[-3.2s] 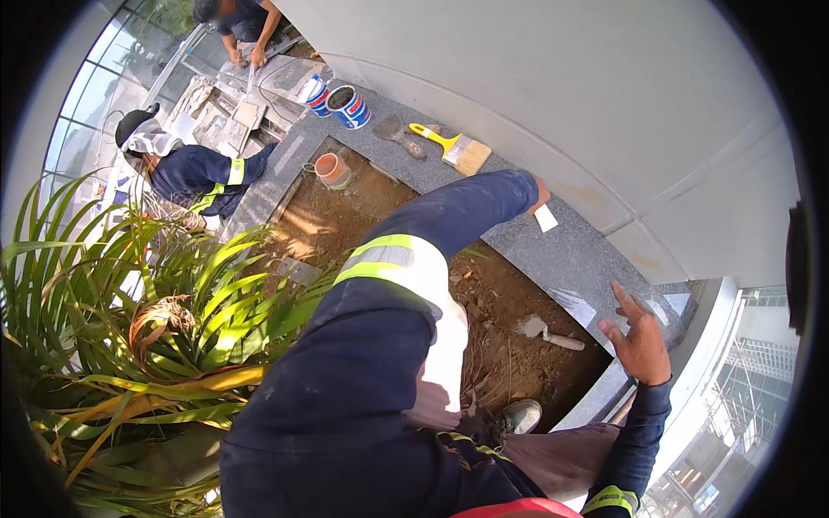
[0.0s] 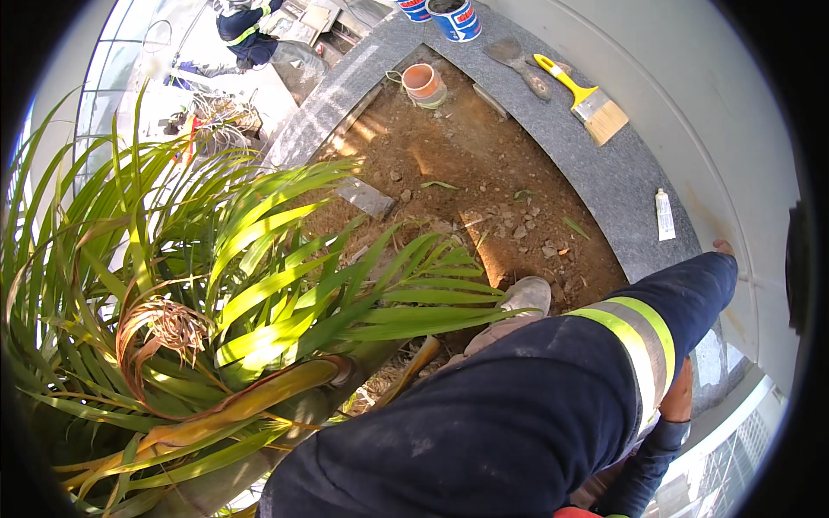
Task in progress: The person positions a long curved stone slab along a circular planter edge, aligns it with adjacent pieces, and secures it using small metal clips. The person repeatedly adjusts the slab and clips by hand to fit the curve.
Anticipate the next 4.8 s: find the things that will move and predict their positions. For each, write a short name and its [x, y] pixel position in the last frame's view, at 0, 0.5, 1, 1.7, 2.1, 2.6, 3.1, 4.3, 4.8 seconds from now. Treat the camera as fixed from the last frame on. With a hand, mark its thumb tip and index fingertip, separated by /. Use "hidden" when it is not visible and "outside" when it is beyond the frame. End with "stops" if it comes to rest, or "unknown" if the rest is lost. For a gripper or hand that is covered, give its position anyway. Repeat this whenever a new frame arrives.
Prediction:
right hand: [660, 365]/[667, 347] [660, 378]/[670, 358] [662, 396]/[690, 359] [656, 391]/[681, 357] [657, 391]/[682, 358] [657, 393]/[682, 359] [652, 392]/[675, 357] [643, 405]/[672, 371] [642, 402]/[671, 367]

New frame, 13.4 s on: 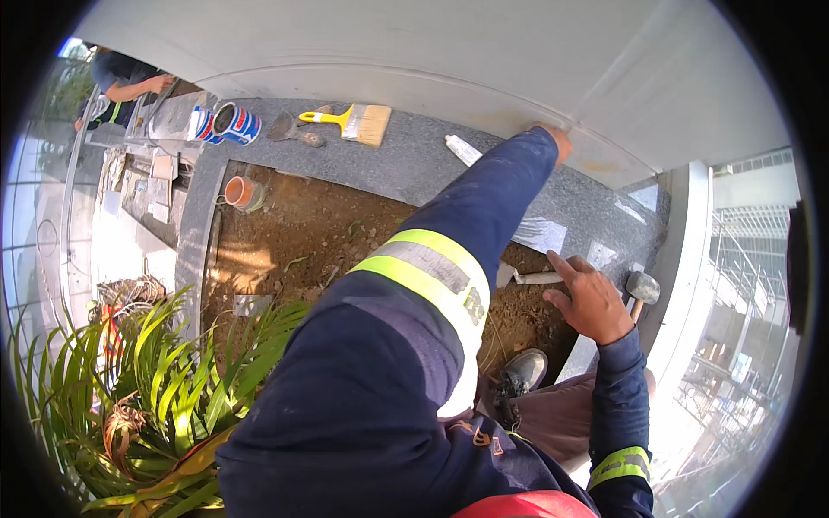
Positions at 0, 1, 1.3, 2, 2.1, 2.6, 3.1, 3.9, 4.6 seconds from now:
left hand: [547, 159]/[548, 154] [520, 165]/[522, 155] [559, 232]/[573, 209] [547, 290]/[576, 280] [544, 305]/[576, 297] [577, 195]/[562, 170] [514, 159]/[477, 139] [434, 463]/[392, 458] [478, 328]/[444, 262]
right hand: [551, 297]/[553, 253] [516, 299]/[518, 289] [523, 293]/[525, 282] [550, 291]/[552, 278] [558, 287]/[560, 273] [604, 203]/[610, 197] [594, 221]/[606, 199] [596, 215]/[604, 195] [604, 240]/[614, 218]

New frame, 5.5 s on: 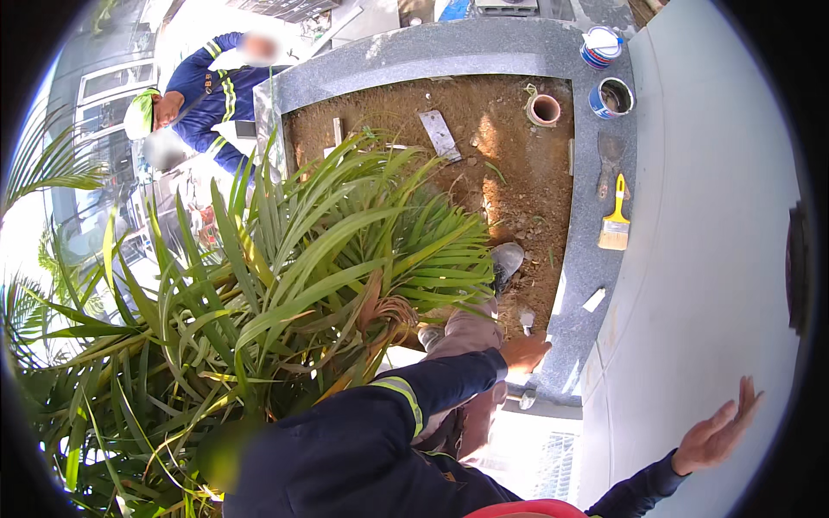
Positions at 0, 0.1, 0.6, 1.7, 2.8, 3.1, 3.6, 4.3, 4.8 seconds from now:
left hand: [539, 357]/[542, 349] [548, 346]/[554, 334] [439, 156]/[430, 148] [360, 164]/[357, 171] [372, 222]/[366, 227] [373, 219]/[368, 227] [248, 128]/[248, 136] [230, 133]/[234, 137] [257, 166]/[262, 170]

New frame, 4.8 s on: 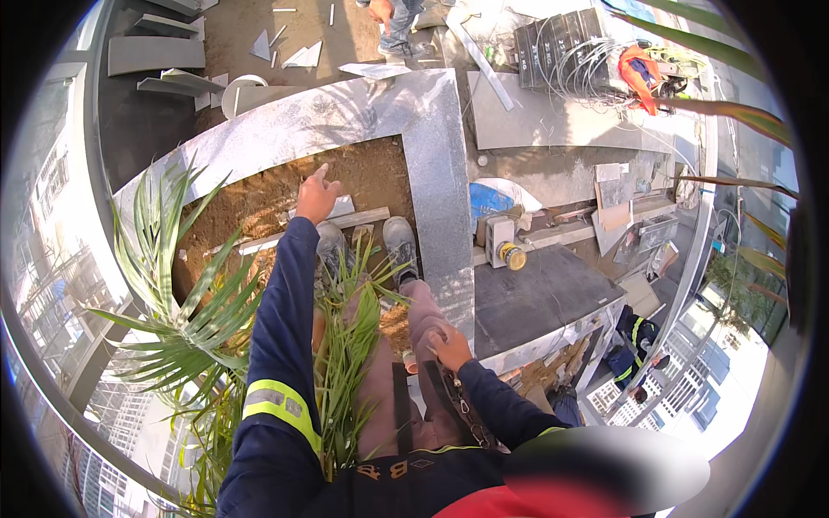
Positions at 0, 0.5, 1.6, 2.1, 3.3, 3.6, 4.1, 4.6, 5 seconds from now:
long narrow gray stone slab: [374, 71] [374, 71] [372, 70] [367, 72] [365, 75] [354, 100] [297, 204] [268, 228] [292, 245]
left hand: [332, 187]/[322, 176] [247, 277]/[245, 275] [272, 275]/[274, 277] [281, 271]/[282, 269] [295, 197]/[296, 196] [349, 105]/[349, 129] [278, 234]/[277, 239] [241, 372]/[234, 363] [255, 453]/[237, 440]
right hand: [430, 336]/[435, 324] [483, 315]/[490, 308] [387, 89]/[401, 73] [370, 77]/[398, 79] [359, 87]/[379, 84] [345, 156]/[385, 119] [269, 216]/[318, 199] [268, 123]/[268, 132] [304, 140]/[303, 148]

